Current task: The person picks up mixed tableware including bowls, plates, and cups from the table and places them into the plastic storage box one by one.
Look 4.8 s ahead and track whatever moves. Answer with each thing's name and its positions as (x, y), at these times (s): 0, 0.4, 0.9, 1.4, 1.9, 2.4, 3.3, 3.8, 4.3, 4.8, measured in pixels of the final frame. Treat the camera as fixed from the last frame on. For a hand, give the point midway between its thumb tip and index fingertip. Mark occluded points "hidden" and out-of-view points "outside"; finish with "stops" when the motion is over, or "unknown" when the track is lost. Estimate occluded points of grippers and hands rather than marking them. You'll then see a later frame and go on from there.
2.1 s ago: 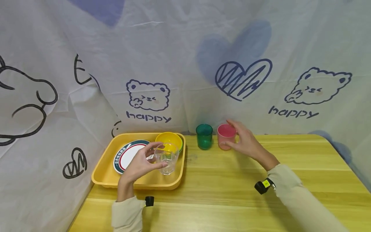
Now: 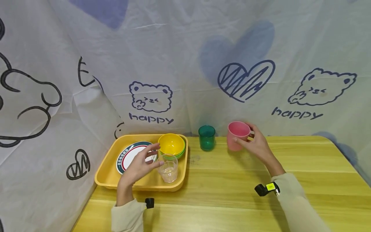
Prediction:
pink plastic cup: (238, 136) (238, 137) (242, 142) (238, 144) (235, 149) (231, 154) (223, 163) (220, 163) (213, 163) (187, 151)
left hand: (163, 151) (172, 147) (181, 142) (190, 143) (198, 146) (204, 149) (217, 156) (215, 156) (207, 154) (182, 145)
right hand: (236, 130) (236, 131) (240, 135) (238, 139) (236, 142) (231, 146) (224, 153) (221, 154) (220, 152) (217, 149)

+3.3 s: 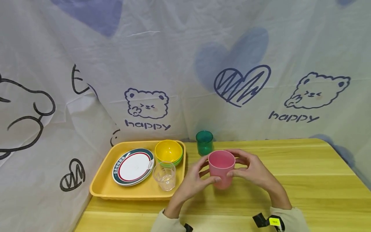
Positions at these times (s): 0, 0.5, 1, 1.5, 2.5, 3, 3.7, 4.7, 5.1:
pink plastic cup: (221, 169) (219, 169) (211, 169) (185, 158) (161, 160) (161, 164) stops
green translucent cup: (205, 142) (205, 142) (205, 142) (205, 142) (205, 142) (205, 142) (205, 143) (222, 147) (234, 147)
left hand: (215, 162) (214, 162) (205, 160) (180, 152) (158, 152) (159, 157) (161, 160) (162, 148) (169, 147)
right hand: (222, 158) (219, 159) (218, 157) (215, 154) (207, 140) (206, 136) (205, 138) (222, 142) (232, 142)

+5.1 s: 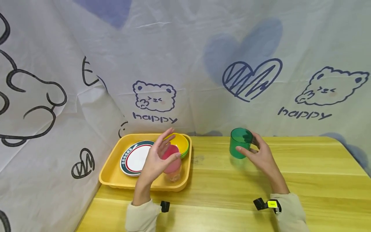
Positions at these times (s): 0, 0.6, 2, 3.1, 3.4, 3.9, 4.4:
green translucent cup: (241, 143) (250, 145) (235, 159) (221, 162) (210, 155) (177, 142) (166, 144)
left hand: (176, 141) (193, 141) (221, 155) (217, 154) (206, 147) (173, 136) (163, 137)
right hand: (239, 138) (250, 139) (234, 153) (221, 155) (221, 152) (222, 149) (224, 147)

